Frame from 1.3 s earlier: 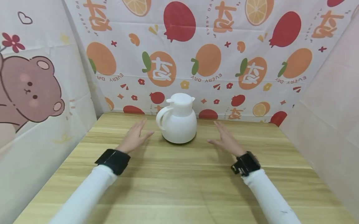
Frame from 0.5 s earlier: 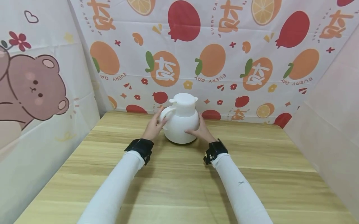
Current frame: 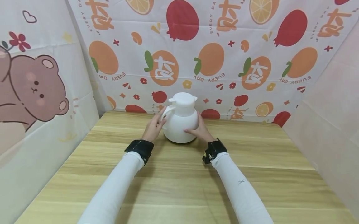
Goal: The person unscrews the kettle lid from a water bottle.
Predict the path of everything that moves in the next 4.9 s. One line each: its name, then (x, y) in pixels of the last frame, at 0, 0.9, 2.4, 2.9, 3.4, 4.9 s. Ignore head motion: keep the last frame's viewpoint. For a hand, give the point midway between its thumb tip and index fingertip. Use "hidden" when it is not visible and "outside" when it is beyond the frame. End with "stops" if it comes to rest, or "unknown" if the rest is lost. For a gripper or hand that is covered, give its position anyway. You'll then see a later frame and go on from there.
white thermal kettle: (181, 124) (181, 125) (184, 131) (185, 133) (186, 134) (189, 140)
white kettle lid: (183, 98) (184, 99) (187, 104) (188, 105) (189, 106) (192, 111)
left hand: (156, 114) (157, 115) (160, 122) (161, 124) (161, 126) (164, 132)

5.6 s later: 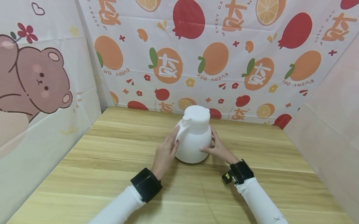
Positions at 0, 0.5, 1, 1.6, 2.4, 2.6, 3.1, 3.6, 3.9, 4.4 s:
white thermal kettle: (193, 141) (194, 143) (194, 145) (196, 147) (197, 148) (197, 147) (197, 149) (198, 150) stops
white kettle lid: (197, 113) (199, 115) (199, 116) (202, 119) (202, 120) (202, 120) (203, 120) (203, 122) (205, 123) (206, 125)
left hand: (169, 135) (172, 139) (174, 141) (179, 147) (179, 146) (177, 143) (179, 145) (186, 156) (189, 160) (193, 166)
right hand: (196, 136) (198, 138) (199, 139) (201, 140) (201, 141) (199, 141) (200, 141) (202, 142) (203, 143) (205, 144)

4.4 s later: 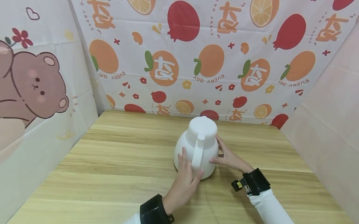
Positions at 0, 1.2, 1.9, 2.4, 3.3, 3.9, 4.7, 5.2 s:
white thermal kettle: (196, 154) (197, 163) stops
white kettle lid: (203, 127) (203, 135) stops
left hand: (190, 168) (195, 187) (192, 161) (198, 167) (197, 166) (198, 167) (200, 168) (201, 169)
right hand: (202, 146) (203, 152) (199, 140) (188, 140) (189, 140) (195, 142) (185, 137) (184, 136)

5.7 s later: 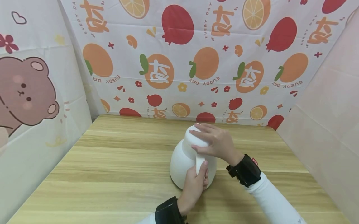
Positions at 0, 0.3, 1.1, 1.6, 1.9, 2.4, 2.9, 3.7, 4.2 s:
right hand: (182, 140) (184, 141) (181, 139) (184, 142) (182, 141) (184, 142) (186, 142) (183, 141) (189, 144)

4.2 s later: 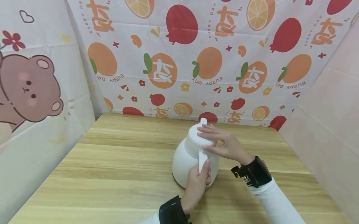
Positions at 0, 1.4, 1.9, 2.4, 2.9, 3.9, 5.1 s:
right hand: (191, 143) (192, 144) (186, 139) (193, 142) (184, 140) (186, 137) (190, 143)

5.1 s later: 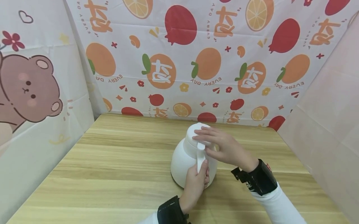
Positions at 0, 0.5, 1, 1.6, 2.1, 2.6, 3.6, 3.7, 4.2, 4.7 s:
white kettle lid: (200, 134) (201, 133) (200, 134) (201, 134) (201, 135) (200, 133) (211, 129) (213, 129) (223, 132) (228, 138)
right hand: (189, 145) (186, 144) (201, 142) (184, 139) (183, 139) (184, 137) (196, 131) (198, 131) (209, 131) (215, 135)

